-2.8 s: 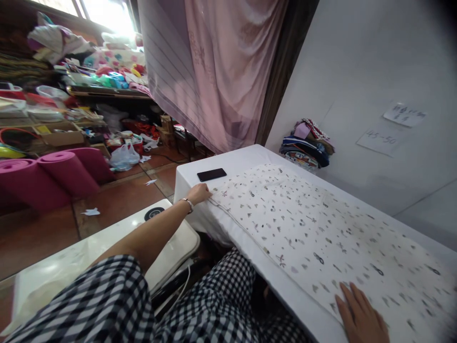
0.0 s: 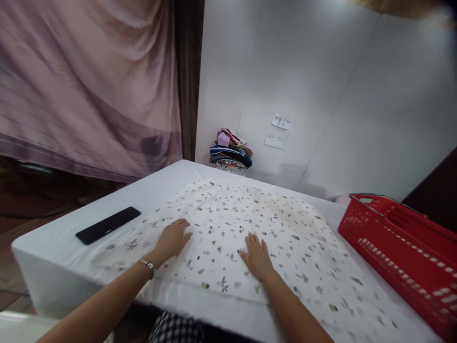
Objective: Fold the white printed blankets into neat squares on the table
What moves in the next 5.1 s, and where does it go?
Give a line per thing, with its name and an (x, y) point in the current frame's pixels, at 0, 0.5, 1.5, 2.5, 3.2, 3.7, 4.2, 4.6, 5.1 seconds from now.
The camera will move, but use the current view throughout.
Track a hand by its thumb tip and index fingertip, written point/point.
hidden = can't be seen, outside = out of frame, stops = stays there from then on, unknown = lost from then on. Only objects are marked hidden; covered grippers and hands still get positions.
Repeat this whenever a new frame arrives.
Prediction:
white printed blanket: (243, 233) (248, 230) (257, 222) (261, 238) (252, 235) (224, 216) (209, 210) stops
left hand: (189, 232)/(190, 225) (188, 188)/(180, 191) (234, 228)/(235, 222) (210, 231)/(212, 225) (174, 223)/(173, 222) (152, 217)/(148, 221) (146, 216)/(142, 226) stops
right hand: (241, 250)/(246, 237) (241, 252)/(244, 238) (241, 257)/(244, 236) (260, 230)/(259, 225) (256, 196)/(258, 195) (208, 160)/(209, 158) (195, 171)/(196, 169) (191, 182)/(188, 181) (187, 183)/(187, 184)

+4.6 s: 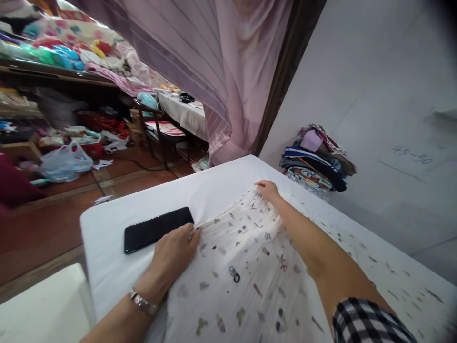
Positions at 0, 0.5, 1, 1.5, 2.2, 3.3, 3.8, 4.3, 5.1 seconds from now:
white printed blanket: (303, 276) (304, 277) (303, 275) (300, 271) (311, 281) hidden outside outside outside
right hand: (259, 188)/(255, 185) (255, 188)/(253, 188) (257, 188)/(256, 183) (253, 188)/(255, 185) (276, 202)/(282, 196) (327, 236)/(337, 233) (284, 280)/(293, 257) outside outside

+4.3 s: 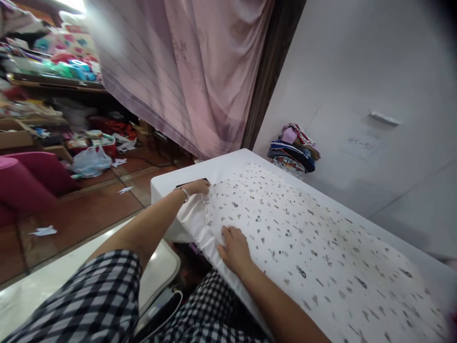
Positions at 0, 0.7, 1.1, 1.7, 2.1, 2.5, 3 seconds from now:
right hand: (220, 245)/(222, 227) (222, 243)/(219, 233) (218, 240)/(216, 236) (219, 233)/(216, 237) (217, 237)/(214, 240) (214, 242)/(213, 238) (213, 242)/(209, 243)

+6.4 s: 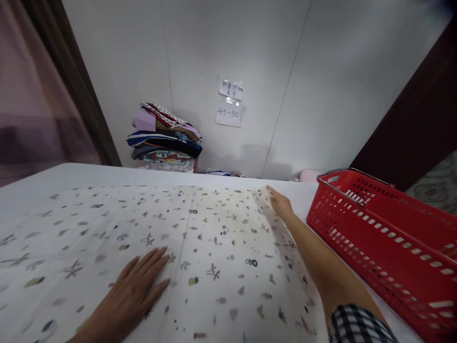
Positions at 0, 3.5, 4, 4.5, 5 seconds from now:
white printed blanket: (175, 252) (177, 262) stops
left hand: (163, 287)/(171, 256) (161, 287)/(168, 256) (164, 287)/(170, 257) (167, 282)/(172, 257) (166, 296)/(170, 262)
right hand: (270, 200)/(269, 191) (268, 198)/(272, 194) (269, 210)/(273, 203) (282, 237)/(285, 225) (305, 284)/(308, 265)

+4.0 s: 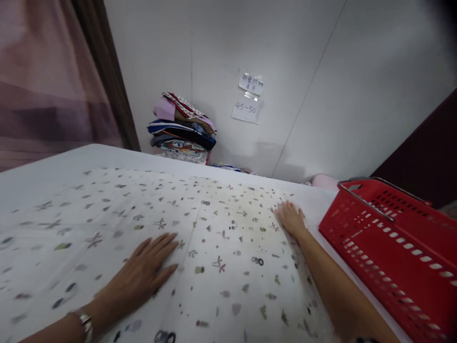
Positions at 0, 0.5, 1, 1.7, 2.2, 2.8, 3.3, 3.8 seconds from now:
white printed blanket: (182, 252) (182, 252) (182, 252) (170, 264) (161, 285) (143, 337) stops
left hand: (171, 270)/(179, 243) (175, 266)/(181, 243) (173, 280)/(179, 248) outside/(145, 340) outside outside outside unknown
right hand: (279, 211)/(283, 204) (290, 240)/(294, 228) (312, 293)/(316, 274) outside outside unknown

